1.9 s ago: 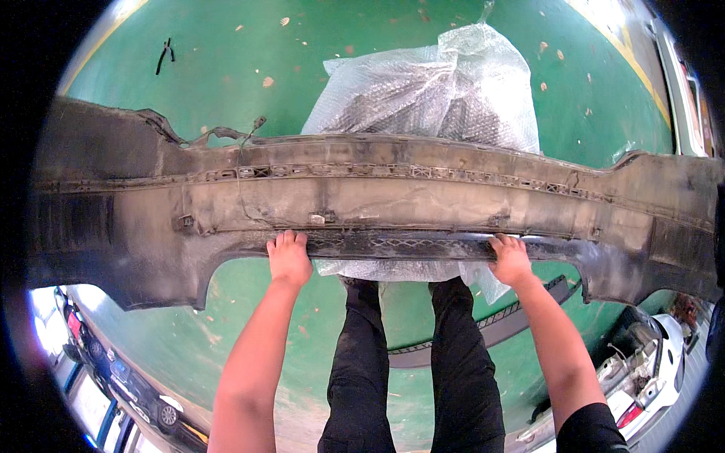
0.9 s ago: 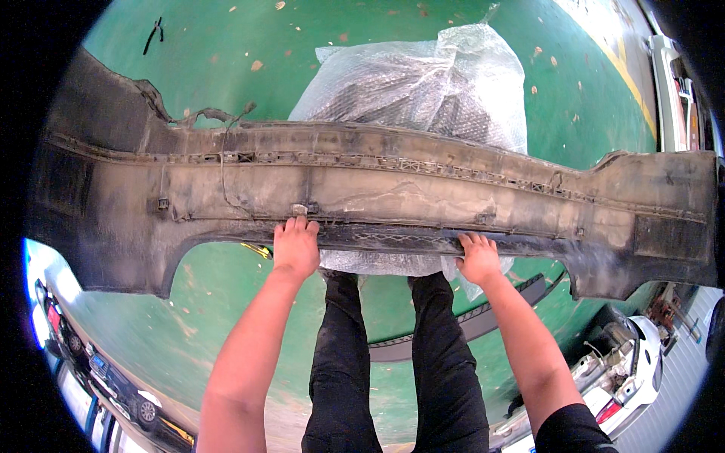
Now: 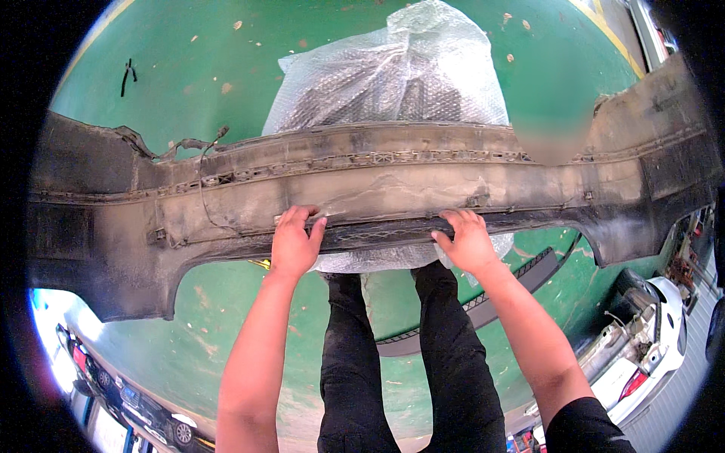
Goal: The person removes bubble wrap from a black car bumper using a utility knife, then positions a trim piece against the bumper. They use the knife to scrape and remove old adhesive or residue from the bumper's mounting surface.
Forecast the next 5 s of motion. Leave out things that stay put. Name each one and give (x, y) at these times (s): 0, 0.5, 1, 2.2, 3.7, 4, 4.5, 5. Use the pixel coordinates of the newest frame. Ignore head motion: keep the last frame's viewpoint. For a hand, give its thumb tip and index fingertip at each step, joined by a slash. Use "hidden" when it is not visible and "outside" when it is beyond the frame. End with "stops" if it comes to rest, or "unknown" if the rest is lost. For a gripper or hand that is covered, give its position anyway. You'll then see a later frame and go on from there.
black car bumper: (379, 185) (398, 179) (394, 170) (396, 204) (509, 192) stops
long black bumper trim piece: (478, 311) (478, 311) (478, 311) (478, 311) (478, 311) (478, 311) (459, 325) (529, 407)
left hand: (324, 223)/(316, 213) (359, 222)/(346, 211) (352, 203)/(342, 198) (339, 160)/(327, 167) (277, 298)/(274, 297) (255, 226)/(253, 222) (237, 215)/(235, 209) (225, 327)/(228, 315)
right hand: (436, 237)/(443, 215) (448, 224)/(455, 223) (458, 212)/(468, 216) (468, 170)/(483, 175) (411, 337)/(411, 338) (415, 340)/(420, 344) (423, 326)/(440, 342) (446, 389)/(448, 389)

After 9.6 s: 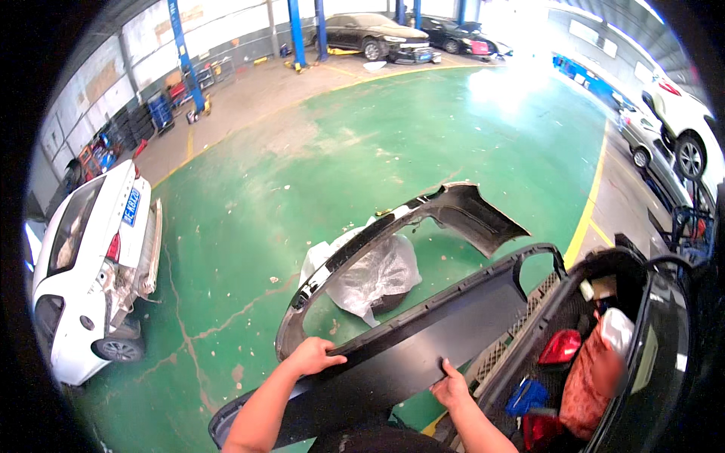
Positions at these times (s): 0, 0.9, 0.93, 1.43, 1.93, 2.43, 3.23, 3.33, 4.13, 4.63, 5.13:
black car bumper: (357, 246) (357, 246) (357, 246) (357, 246) (357, 246) (357, 246) (343, 250) (341, 251) (333, 257) (328, 260) (349, 245)
long black bumper trim piece: (397, 357) (407, 294) (407, 293) (395, 299) (376, 292) (370, 289) stops
blue-handled screwdriver: hidden hidden hidden hidden hidden (352, 270) hidden hidden hidden (392, 326) (372, 340)
bubble wrap sheet: (365, 272) (365, 272) (365, 272) (365, 272) (365, 272) (365, 272) (365, 272) (365, 272) (365, 272) (353, 268) (368, 256)
left hand: (346, 358)/(331, 354) (430, 354)/(424, 367) (436, 359)/(429, 370) (384, 301)/(390, 308) (372, 272)/(378, 273) (346, 262)/(351, 264) (350, 277)/(351, 277) (347, 302)/(346, 301) (384, 333)/(386, 333) (383, 318)/(386, 319) (374, 331)/(375, 333)
right hand: (448, 358)/(436, 357) (438, 258)/(437, 264) (437, 258)/(436, 263) (425, 261)/(424, 265) (407, 263)/(406, 267) (390, 246)/(384, 233) (370, 216)/(360, 217) (367, 217)/(357, 218) (366, 214)/(359, 214) (370, 215)/(363, 216) (374, 218)/(364, 217)

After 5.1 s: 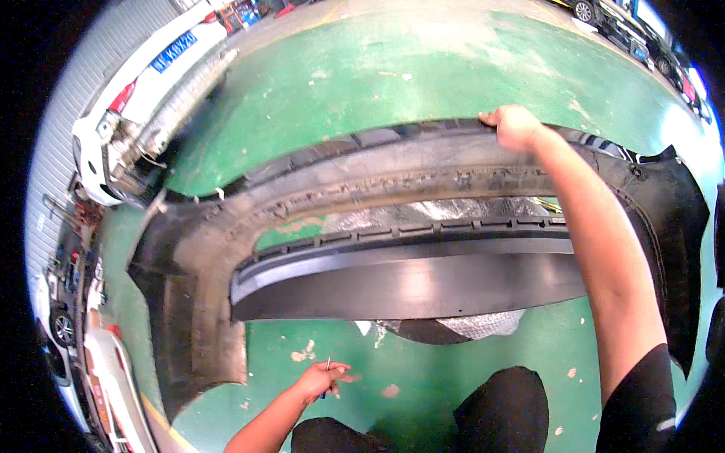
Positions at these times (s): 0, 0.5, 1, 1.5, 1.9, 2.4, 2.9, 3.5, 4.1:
black car bumper: (413, 162) (405, 170) (439, 166) stops
long black bumper trim piece: (425, 274) (425, 274) (425, 274) (427, 276) (444, 312) (422, 325) (439, 345) (454, 344) (444, 335)
blue-handled screwdriver: (326, 379) (242, 383) (312, 367) (310, 332) (285, 346) (419, 349) (432, 385) (433, 375) (464, 342)
left hand: (343, 369)/(347, 369) (243, 359)/(252, 346) (316, 350)/(322, 347) (310, 314)/(311, 323) (302, 348)/(306, 355) (416, 376)/(413, 347) (420, 392)/(425, 381) (417, 393)/(428, 370) (443, 363)/(452, 347)
right hand: (505, 132)/(481, 118) (488, 155)/(476, 130) (516, 235)/(501, 203) (537, 299)/(525, 277) (569, 331)/(555, 315) (572, 357)/(555, 344) (566, 377)/(557, 356) (493, 374)/(490, 349) (490, 336)/(481, 338)

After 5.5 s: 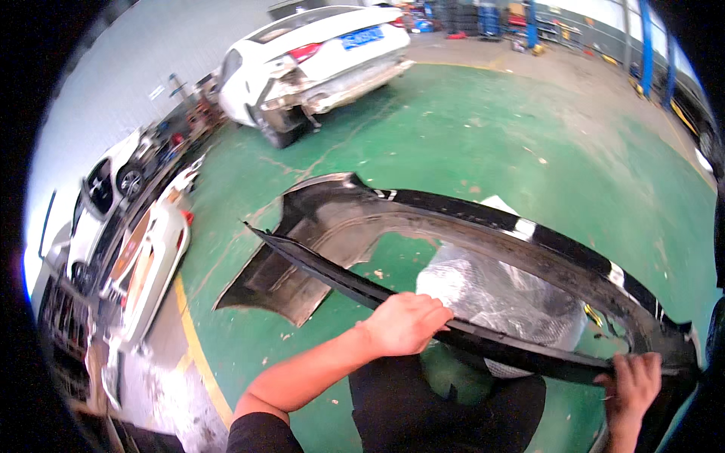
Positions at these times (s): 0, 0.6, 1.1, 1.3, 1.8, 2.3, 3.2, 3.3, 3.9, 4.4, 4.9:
long black bumper trim piece: (464, 336) (278, 245) (243, 395) (259, 409) (307, 421) hidden hidden hidden hidden hidden hidden
blue-handled screwdriver: hidden hidden hidden hidden (503, 421) (522, 441) (555, 396) (556, 382) (565, 383) (571, 385) (571, 385)
yellow utility knife: (592, 315) (592, 315) (592, 315) (592, 315) (592, 315) (592, 315) (592, 315) (592, 315) (592, 315) (598, 309) (586, 334)
left hand: (437, 328)/(447, 317) (229, 342)/(229, 336) (228, 414)/(229, 417) (244, 426)/(247, 432) (271, 441)/(266, 444) (377, 418)/(369, 410) (526, 350)/(536, 341) (546, 358)/(555, 349) (565, 340)/(567, 339) (565, 344)/(561, 343) (565, 345)/(564, 344)
right hand: (598, 380)/(621, 358) (550, 368)/(555, 354) (526, 394)/(531, 385) (517, 403)/(523, 393) (500, 425)/(503, 414) (519, 440)/(526, 439) (552, 398)/(555, 403) (557, 385)/(558, 388) (557, 386)/(561, 383) (580, 303)/(584, 304) (584, 327)/(589, 328)

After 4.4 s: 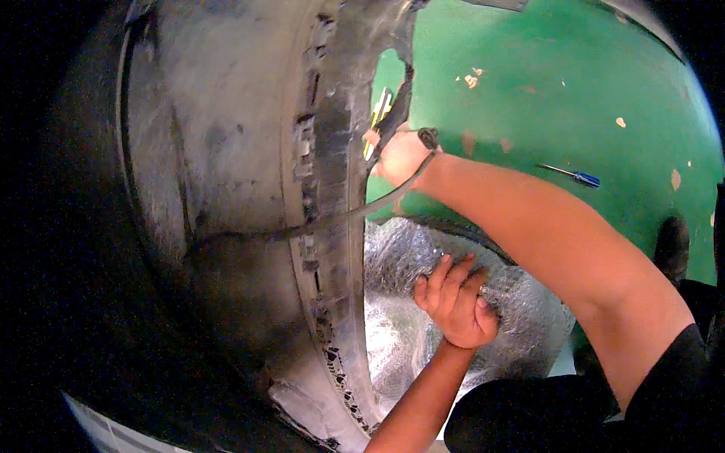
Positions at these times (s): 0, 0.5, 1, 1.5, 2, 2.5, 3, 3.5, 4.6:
black car bumper: (249, 272) (249, 272) (249, 272) (249, 272) (310, 371) (310, 382) (331, 388) (364, 330) (362, 325)
yellow utility knife: (377, 122) (447, 155) (523, 200) (635, 163) hidden hidden hidden hidden hidden
left hand: (486, 295)/(482, 274) (489, 287)/(485, 266) (482, 274)/(474, 259) outside (343, 424)/(299, 419) (319, 428)/(292, 411) (295, 403)/(286, 377) (301, 341)/(293, 335) (301, 340)/(293, 340)
right hand: (379, 166)/(379, 147) (427, 141)/(425, 121) (506, 184)/(515, 188) (600, 169)/(592, 161) unknown

